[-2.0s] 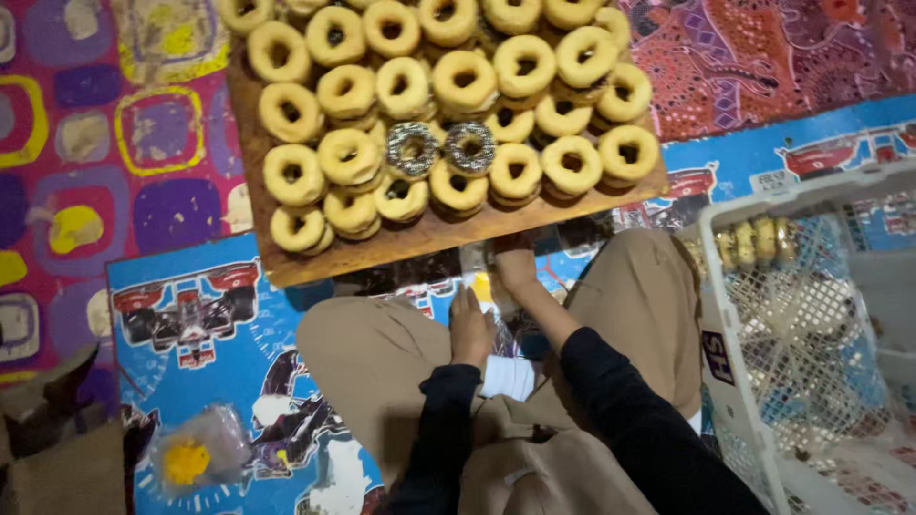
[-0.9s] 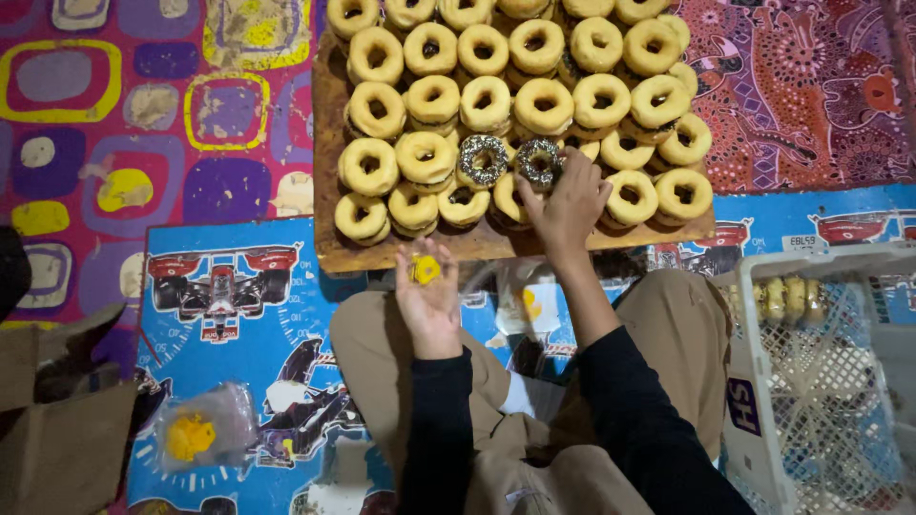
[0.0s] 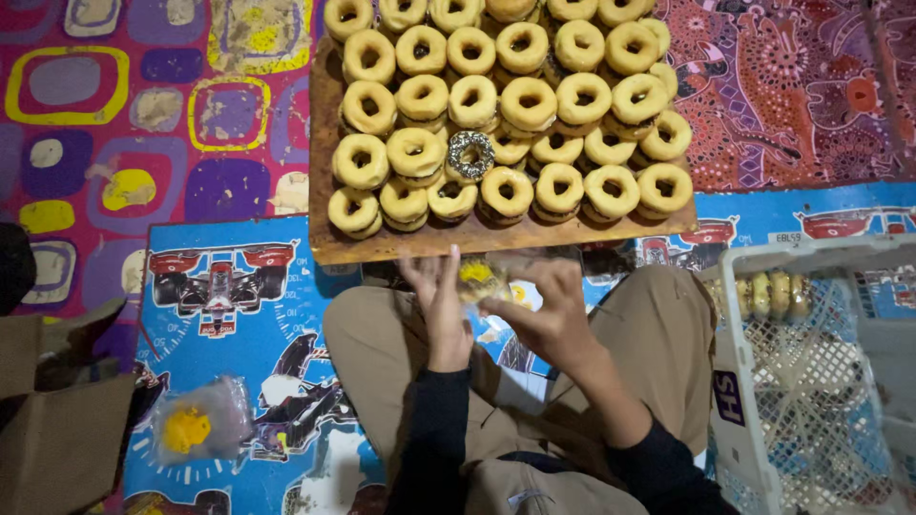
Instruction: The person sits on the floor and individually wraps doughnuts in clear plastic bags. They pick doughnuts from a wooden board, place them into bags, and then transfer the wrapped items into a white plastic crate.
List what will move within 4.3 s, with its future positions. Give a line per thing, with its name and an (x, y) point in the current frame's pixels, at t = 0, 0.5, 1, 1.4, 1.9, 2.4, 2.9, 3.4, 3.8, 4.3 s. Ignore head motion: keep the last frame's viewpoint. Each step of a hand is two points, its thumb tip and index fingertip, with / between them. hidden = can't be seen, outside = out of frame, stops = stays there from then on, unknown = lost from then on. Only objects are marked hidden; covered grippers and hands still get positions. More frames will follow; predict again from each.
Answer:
chocolate sprinkle doughnut: (484, 282) (524, 372) (434, 317) (429, 303) (422, 285) (454, 342) (407, 274) (444, 281) (450, 278) (459, 275)
clear plastic bag with yellow logo: (479, 276) (527, 369) (434, 310) (428, 297) (422, 282) (453, 335) (406, 272) (443, 280) (450, 278) (459, 275)
clear plastic bag with yellow logo: hidden hidden hidden hidden hidden hidden hidden (503, 301) (506, 301) (515, 283)
left hand: (445, 257)/(407, 240) (518, 343)/(524, 347) (421, 301)/(436, 278) (469, 315)/(477, 278) (391, 306)/(377, 272) (424, 294)/(432, 293) (377, 292)/(378, 293) (431, 280)/(424, 284) (487, 277)/(472, 265) (540, 290)/(541, 283)
right hand: (497, 313)/(490, 299) (524, 340)/(500, 310) (621, 293)/(625, 286) (477, 322)/(478, 291) (531, 354)/(509, 272) (451, 329)/(445, 287) (442, 285)/(440, 292) (504, 279)/(513, 246) (521, 272)/(517, 252) (543, 326)/(530, 310)

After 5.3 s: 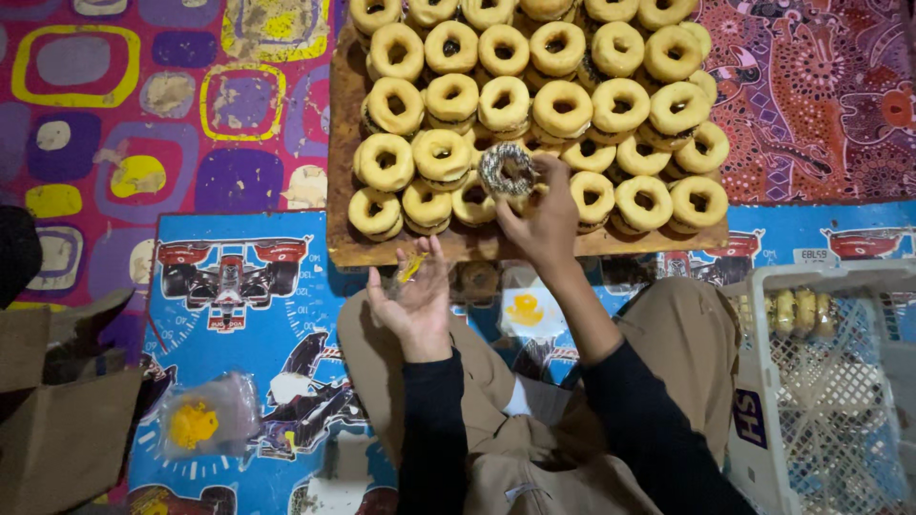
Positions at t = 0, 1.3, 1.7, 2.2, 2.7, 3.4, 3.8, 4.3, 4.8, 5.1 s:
chocolate sprinkle doughnut: (508, 170) (480, 291) (522, 347) (551, 402) (451, 306) (463, 357) (423, 318) (449, 301) (473, 287) (473, 287)
clear plastic bag with yellow logo: (412, 269) (478, 286) (523, 344) (552, 402) (452, 306) (463, 352) (423, 317) (449, 301) (473, 287) (473, 287)
clear plastic bag with yellow logo: hidden hidden hidden hidden hidden hidden (523, 307) (511, 308) (522, 288) (575, 278)
left hand: (371, 268)/(397, 256) (455, 277)/(470, 259) (485, 294)/(463, 268) (531, 372)/(532, 374) (413, 309)/(409, 272) (433, 296)/(435, 300) (397, 315)/(392, 319) (464, 281)/(454, 289) (526, 292)/(514, 279) (522, 340)/(522, 287)
right hand: (497, 195)/(533, 156) (545, 355)/(559, 324) (549, 347)/(533, 328) (554, 379)/(531, 346) (597, 317)/(595, 263) (489, 298)/(479, 306) (447, 321)/(445, 327) (525, 280)/(527, 259) (534, 313)/(532, 308) (525, 330)/(546, 273)

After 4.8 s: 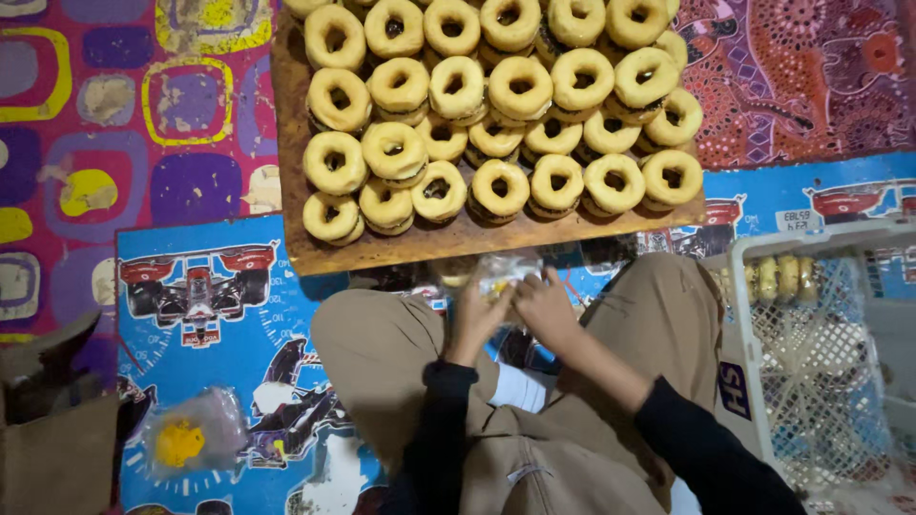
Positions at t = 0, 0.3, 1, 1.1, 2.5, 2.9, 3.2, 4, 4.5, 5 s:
golden ring doughnut: (394, 149) (394, 149) (384, 159) (404, 176) (512, 412) (463, 380) (440, 326) (400, 309) (436, 286) (532, 317)
clear plastic bag with yellow logo: (504, 278) (553, 272) (336, 277) (337, 273) (513, 412) (466, 376) (440, 330) (399, 310) (436, 287) (538, 316)
left hand: (508, 281)/(495, 268) (499, 344)/(497, 286) (310, 282)/(323, 260) (316, 279)/(336, 252) (512, 374)/(522, 366) (451, 362)/(459, 331) (433, 349)/(404, 303) (388, 315)/(375, 324) (445, 278)/(417, 269) (532, 319)/(516, 286)
right hand: (519, 302)/(516, 296) (505, 328)/(523, 266) (375, 170)/(400, 121) (406, 200)/(433, 145) (510, 378)/(492, 354) (558, 310)/(565, 293) (497, 374)/(518, 287) (431, 309)/(428, 309) (446, 278)/(461, 265) (512, 340)/(537, 292)

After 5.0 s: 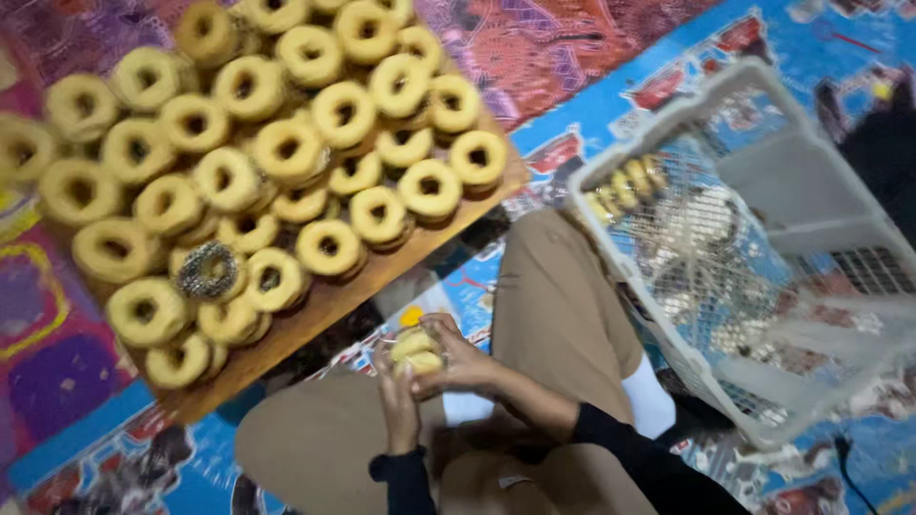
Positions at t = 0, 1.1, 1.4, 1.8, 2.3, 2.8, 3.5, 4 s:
golden doughnut with chocolate sprinkles: (146, 310) (146, 310) (146, 310) (146, 310) (146, 310) (135, 317) (308, 414) (272, 408)
clear plastic bag with yellow logo: hidden (396, 328) (397, 341) (393, 341) (373, 349) outside (229, 471) (233, 459)
left hand: (409, 355)/(388, 326) (475, 373)/(451, 344) (357, 467)/(352, 449) (249, 507)/outside (447, 387)/(441, 360) outside (210, 484)/(196, 442) (254, 453)/(260, 382)
right hand: (412, 376)/(414, 317) (470, 315)/(464, 293) (396, 329)/(388, 322) (394, 310)/(393, 297) (405, 380)/(373, 353) (78, 393)/(100, 321) (305, 462)/(272, 377) (320, 475)/(266, 486)

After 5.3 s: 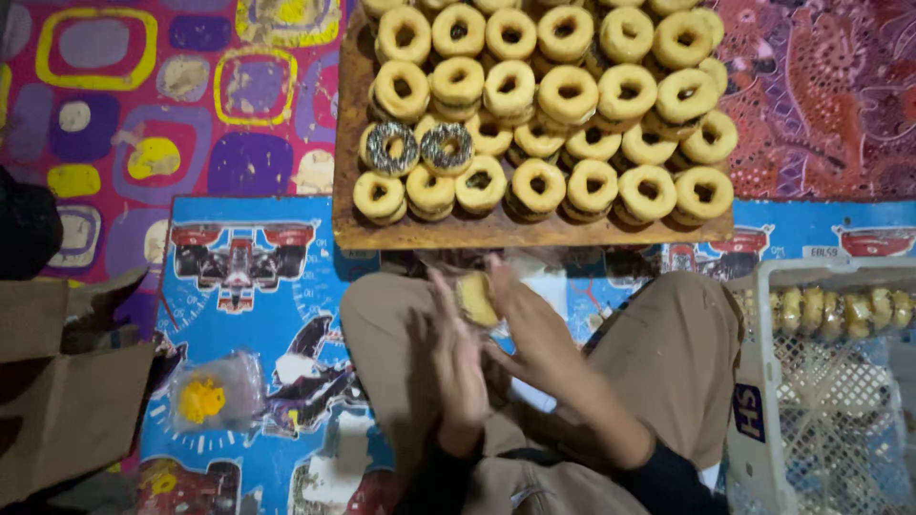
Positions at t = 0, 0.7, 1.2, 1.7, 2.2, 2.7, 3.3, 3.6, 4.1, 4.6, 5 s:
golden doughnut with chocolate sprinkles: (478, 298) (402, 272) (415, 299) (463, 278) (463, 269) stops
chocolate sprinkle doughnut: (447, 147) (447, 147) (447, 147) (447, 147) (447, 147) (447, 147) (450, 280) (426, 260) (540, 392) (484, 362) (468, 336)
clear plastic bag with yellow logo: (478, 298) (401, 269) (415, 296) (463, 277) (463, 269) stops
clear plastic bag with yellow logo: hidden hidden (524, 294) (519, 301) (534, 285) (410, 265) (379, 246) (414, 248) (542, 387) (489, 360) (471, 334)
left hand: (459, 328)/(432, 278) (396, 292)/(382, 283) (394, 286)/(360, 275) (448, 278)/(432, 271) (545, 289)/(546, 287) (387, 264)/(402, 250) (354, 254)/(367, 229) (391, 255)/(412, 218) (529, 355)/(536, 343) (481, 336)/(493, 333) (502, 347)/(511, 322)
right hand: (509, 335)/(514, 268) (460, 275)/(454, 281) (440, 280)/(437, 288) (519, 292)/(545, 294) (548, 318)/(541, 307) (444, 324)/(429, 301) (453, 301)/(486, 262) (446, 300)/(463, 252) (524, 331)/(528, 308) (607, 289)/(603, 269) (508, 352)/(509, 325)

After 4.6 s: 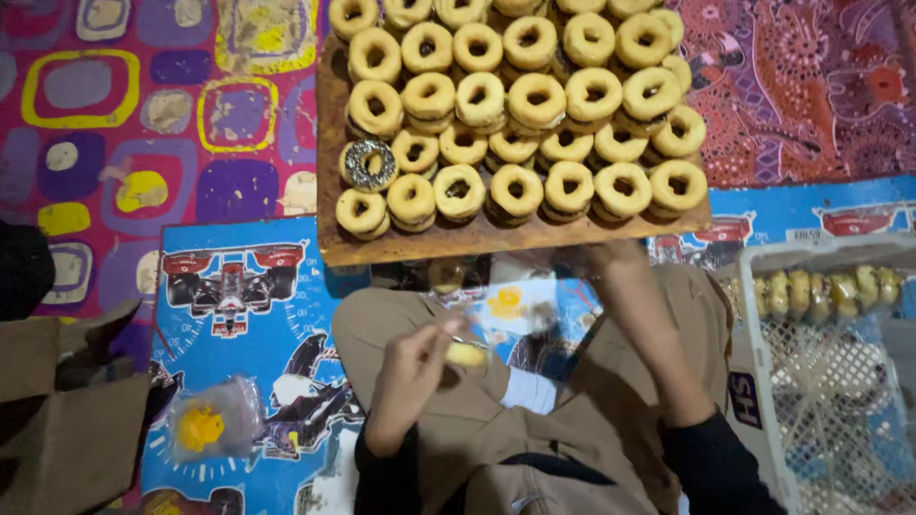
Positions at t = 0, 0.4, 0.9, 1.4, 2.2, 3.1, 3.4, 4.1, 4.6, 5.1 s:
chocolate sprinkle doughnut: (465, 353) (447, 328) (425, 298) (438, 339) (440, 283) (461, 277) (461, 277) (461, 277) hidden hidden
chocolate sprinkle doughnut: (369, 164) (369, 164) (369, 164) (369, 164) (369, 164) (369, 164) (369, 164) (360, 167) (406, 282) (388, 263)
clear plastic bag with yellow logo: (465, 349) (446, 326) (424, 298) (436, 335) (440, 283) (461, 277) (461, 277) (461, 277) hidden hidden
clear plastic bag with yellow logo: hidden hidden hidden (494, 288) (499, 298) (562, 303) (507, 285) (294, 289) (338, 267) (384, 258)
left hand: (459, 328)/(472, 323) (480, 336)/(488, 311) (401, 307)/(402, 276) (405, 287)/(417, 295) (426, 286)/(408, 279) (579, 327)/(580, 317) (533, 292)/(541, 272) (254, 299)/(259, 282) (310, 276)/(326, 259) (367, 267)/(394, 223)
right hand: (578, 269)/(572, 250) (481, 339)/(477, 311) (597, 294)/(605, 254) (436, 323)/(431, 285) (500, 281)/(507, 268) (559, 324)/(555, 302) (537, 314)/(530, 302) (351, 209)/(399, 171) (431, 306)/(434, 259) (453, 298)/(487, 274)

